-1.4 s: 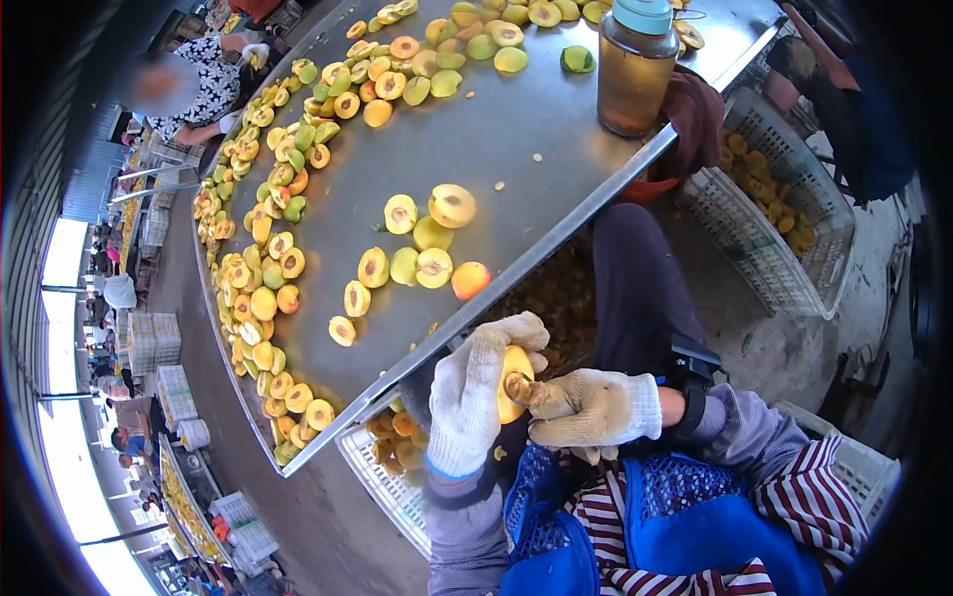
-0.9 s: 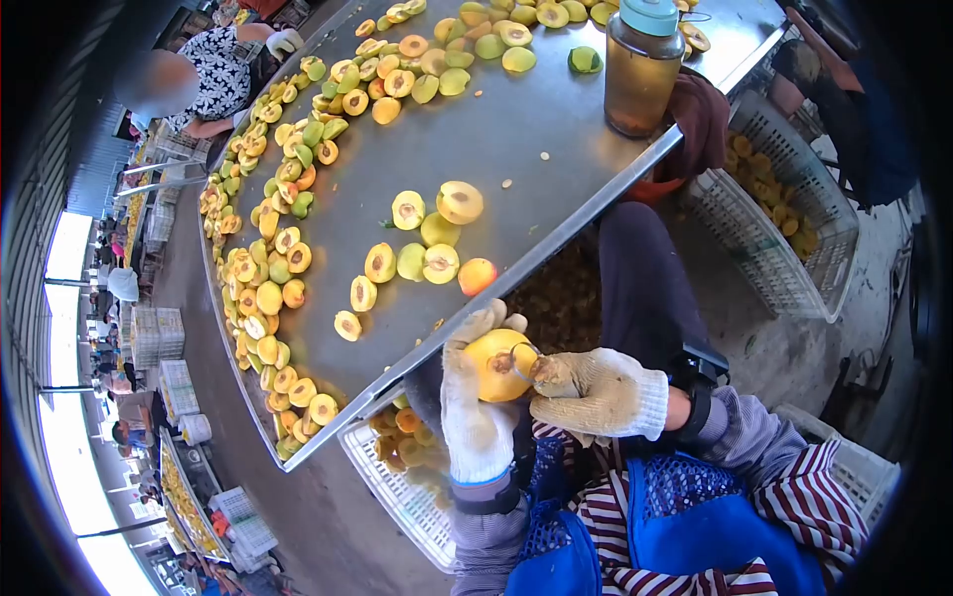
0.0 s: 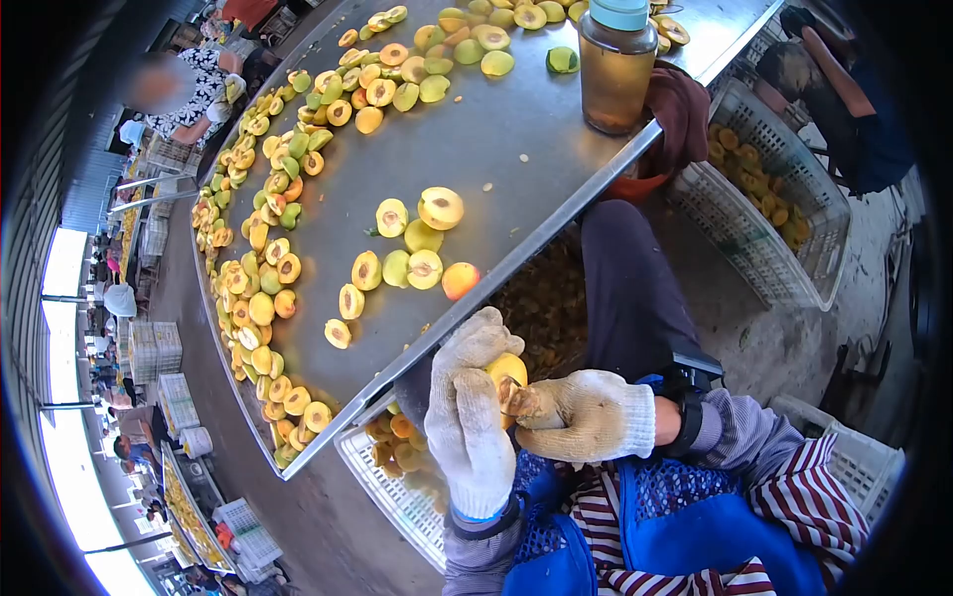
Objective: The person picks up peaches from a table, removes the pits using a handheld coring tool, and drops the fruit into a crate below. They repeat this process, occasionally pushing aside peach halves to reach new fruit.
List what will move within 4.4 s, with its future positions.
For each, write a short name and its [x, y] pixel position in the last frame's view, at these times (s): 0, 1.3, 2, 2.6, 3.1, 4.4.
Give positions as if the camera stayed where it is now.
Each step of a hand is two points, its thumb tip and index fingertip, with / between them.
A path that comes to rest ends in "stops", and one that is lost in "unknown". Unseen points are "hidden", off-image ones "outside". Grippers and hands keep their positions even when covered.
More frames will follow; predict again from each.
metal loop coring tool: [518, 399] [556, 418] [545, 426] [524, 436] [526, 430] [528, 413]
large yellow peach half: [505, 381] [528, 389] [537, 404] [512, 416] [462, 404] [472, 383]
left hand: [468, 374]/[496, 340] [542, 396]/[529, 336] [479, 406]/[529, 365] [449, 403]/[505, 365] [398, 392]/[455, 345] [500, 361]/[454, 357]
right hand: [516, 437]/[515, 433] [571, 455]/[558, 466] [553, 464]/[565, 484] [535, 476]/[544, 494] [530, 484]/[550, 492] [520, 443]/[526, 417]

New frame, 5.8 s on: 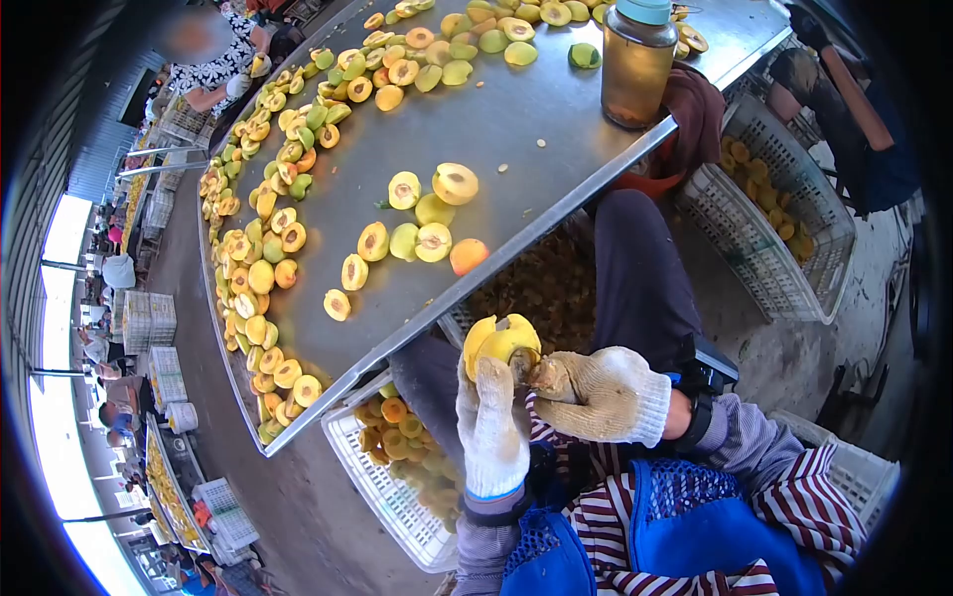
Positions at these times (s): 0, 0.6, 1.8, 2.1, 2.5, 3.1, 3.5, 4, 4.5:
metal loop coring tool: [541, 372] [548, 402] [540, 386] [534, 414] [516, 411] [500, 316] [464, 375] [490, 350] [485, 377]
large yellow peach half: [502, 347] [525, 356] [482, 361] [465, 386] [459, 406] [458, 401] [418, 370] [439, 385] [425, 362]
left hand: [484, 366]/[488, 324] [500, 367]/[508, 329] [448, 391]/[458, 326] [430, 422]/[448, 360] [441, 431]/[442, 374] [423, 415]/[438, 369] [412, 394]/[398, 352] [431, 418]/[420, 375] [426, 397]/[406, 350]
right hand: [536, 416]/[540, 390] [546, 443]/[554, 450] [542, 426]/[559, 399] [545, 459]/[563, 430] [531, 432]/[562, 412] [510, 339]/[525, 325] [481, 405]/[497, 384] [510, 357]/[530, 345] [501, 406]/[502, 375]

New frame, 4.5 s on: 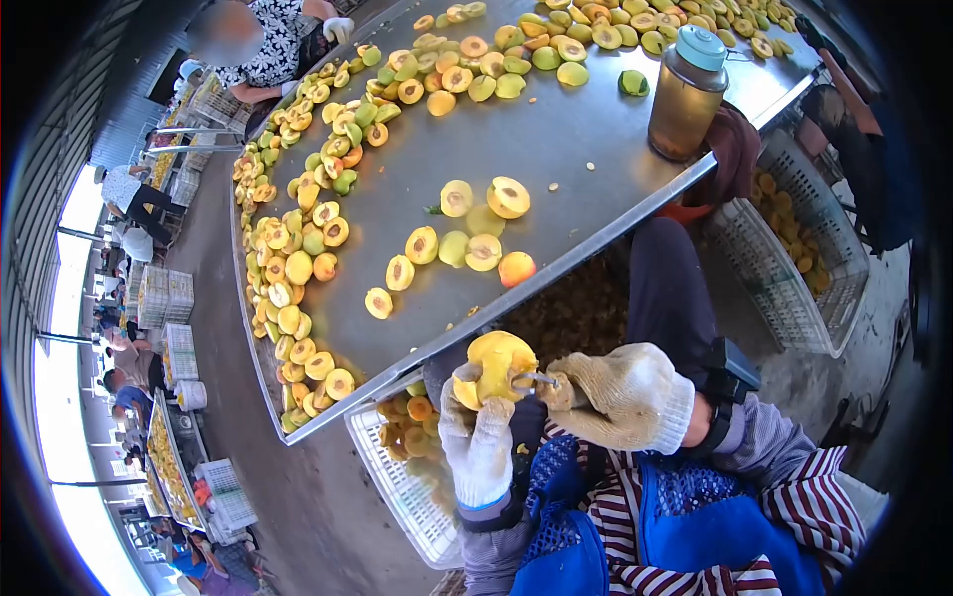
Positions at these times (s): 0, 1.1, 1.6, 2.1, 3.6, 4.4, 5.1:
metal loop coring tool: [548, 386] [574, 339] [579, 338] [531, 357] [533, 387] [561, 389] [557, 346]
large yellow peach half: [496, 370] [528, 366] [452, 401] hidden hidden hidden hidden
small yellow peach half: [378, 302] [378, 302] [378, 302] [384, 298] [518, 374] [429, 391] hidden
left hand: [500, 402]/[474, 357] [525, 398]/[522, 356] [432, 419]/[429, 394] [385, 305]/[371, 282] [463, 364]/[508, 331] [410, 364]/[426, 363] [486, 261]/[465, 260]
right hand: [560, 412]/[562, 385] [570, 384]/[572, 350] [579, 375]/[586, 339] [541, 391]/[540, 366] [535, 423]/[534, 417] [588, 402]/[588, 438] [559, 378]/[556, 388]

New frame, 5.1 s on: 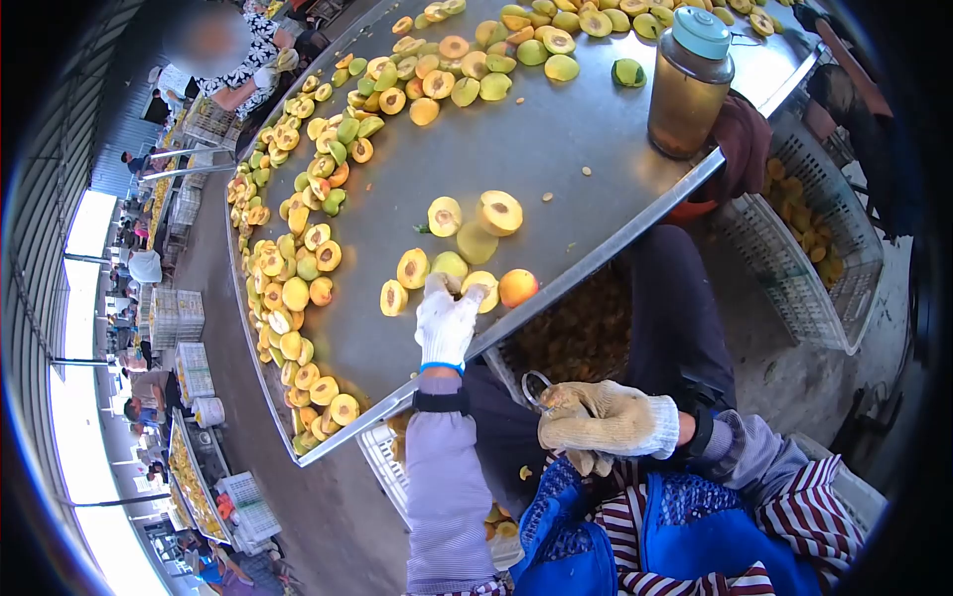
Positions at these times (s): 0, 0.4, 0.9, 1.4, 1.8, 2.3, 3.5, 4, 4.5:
metal loop coring tool: [546, 395] [553, 398] [558, 410] [580, 424] [594, 447] [569, 437] [544, 393] [519, 408] [515, 431]
pale yellow-green peach half: [479, 291] [506, 366] [537, 400] [579, 405] [605, 429] [458, 430] hidden hidden hidden
red-orange peach half: [518, 288] [518, 288] [518, 288] [518, 288] [518, 288] [518, 288] [516, 350] [499, 391] [509, 400]
left hand: [478, 287]/[456, 286] [491, 370]/[510, 332] [487, 394]/[519, 354] [538, 378]/[580, 363] [588, 437]/[605, 393] [422, 410]/[450, 397] [511, 333]/[518, 302] [431, 393]/[487, 344] [446, 387]/[498, 357]
right hand: [546, 433]/[548, 435] [547, 437]/[546, 420] [557, 448]/[549, 416] [574, 465]/[591, 488] [621, 454]/[601, 486] [595, 455]/[583, 490] [554, 429]/[545, 406] [514, 456]/[517, 423] [512, 478]/[537, 498]

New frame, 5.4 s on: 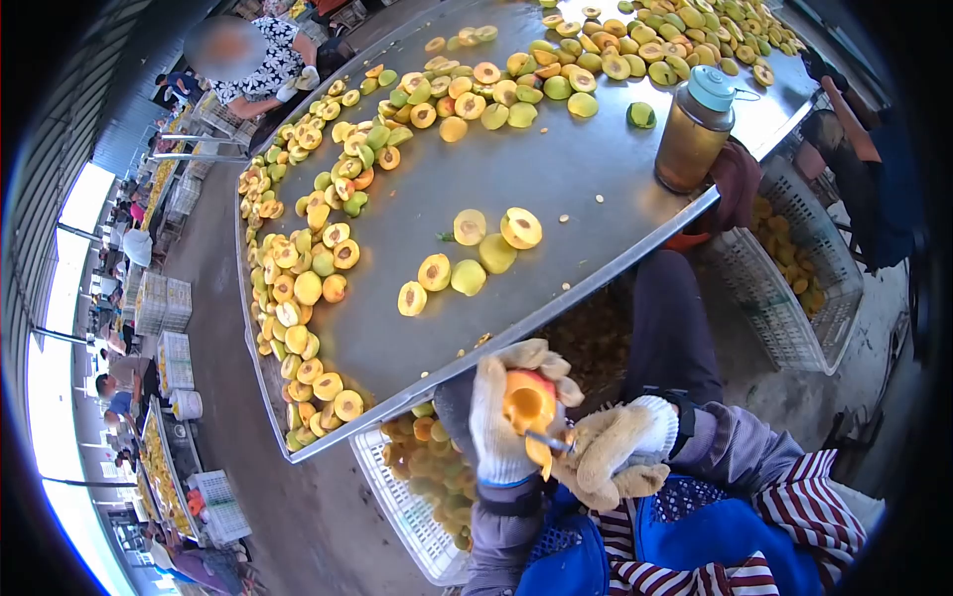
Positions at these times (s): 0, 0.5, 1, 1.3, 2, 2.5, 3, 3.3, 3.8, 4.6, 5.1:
metal loop coring tool: [555, 444] [546, 392] [544, 372] [549, 376] [564, 394] [567, 389] [572, 394] [587, 389] [599, 405] [577, 410] [579, 381]
green-skinned peach half: [468, 277] [475, 277] [518, 315] [508, 357] [544, 385] [548, 379] [557, 373] [572, 364] [593, 384] [452, 420] hidden
left hand: [474, 365]/[526, 347] [496, 284]/[476, 262] [508, 304]/[508, 269] [467, 331]/[508, 297] [530, 317]/[571, 326] [531, 301]/[579, 326] [539, 354]/[552, 326] [570, 340]/[573, 315] [603, 347]/[605, 338] [451, 394]/[445, 385] [528, 261]/[497, 232]
right hand: [581, 458]/[584, 491] [558, 429]/[579, 448] [546, 405]/[563, 418] [547, 415]/[553, 416] [562, 434]/[585, 455] [565, 421]/[585, 448] [570, 439]/[580, 457] [582, 430]/[597, 455] [607, 435]/[592, 451] [596, 439]/[607, 464] [587, 419]/[602, 435]

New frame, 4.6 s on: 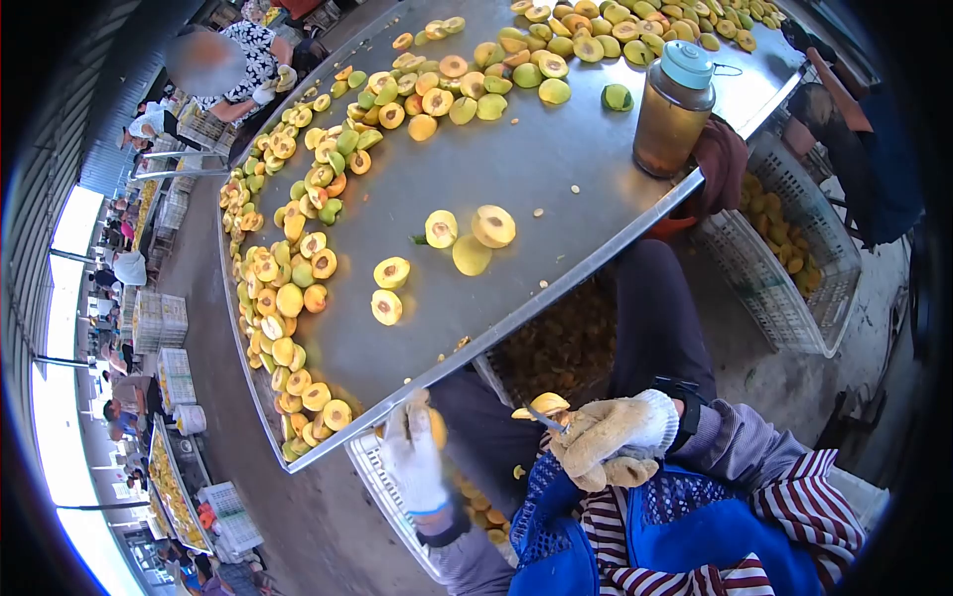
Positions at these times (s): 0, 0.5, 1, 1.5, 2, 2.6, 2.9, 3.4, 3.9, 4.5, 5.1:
metal loop coring tool: [548, 423] [549, 392] [539, 386] [543, 399] [570, 420] [566, 444] [526, 437] [523, 392] [523, 395] [546, 426] [546, 420]
yellow-green peach half: [472, 255] [476, 252] [484, 335] [526, 383] [565, 382] [429, 435] hidden hidden hidden hidden hidden
yellow peach half: [386, 307] [386, 307] [386, 307] [386, 307] [386, 307] [386, 307] [386, 307] [433, 320] [501, 376] [550, 403] [416, 442]
left hand: [421, 408]/[418, 397] [501, 260]/[469, 233] [504, 333]/[479, 307] [477, 365]/[521, 337] [538, 369]/[547, 343] [411, 423]/[410, 406] [392, 361]/[380, 347] [427, 312]/[426, 305] [460, 365]/[484, 324] [528, 380]/[553, 367] [399, 419]/[407, 412]
right hand: [568, 453]/[581, 477] [558, 432]/[577, 448] [541, 412]/[546, 399] [542, 436]/[540, 419] [568, 465]/[590, 482] [589, 489]/[614, 496] [538, 476]/[569, 484] [517, 432]/[542, 440] [519, 431]/[514, 427] [560, 451]/[553, 479] [568, 446]/[584, 472]

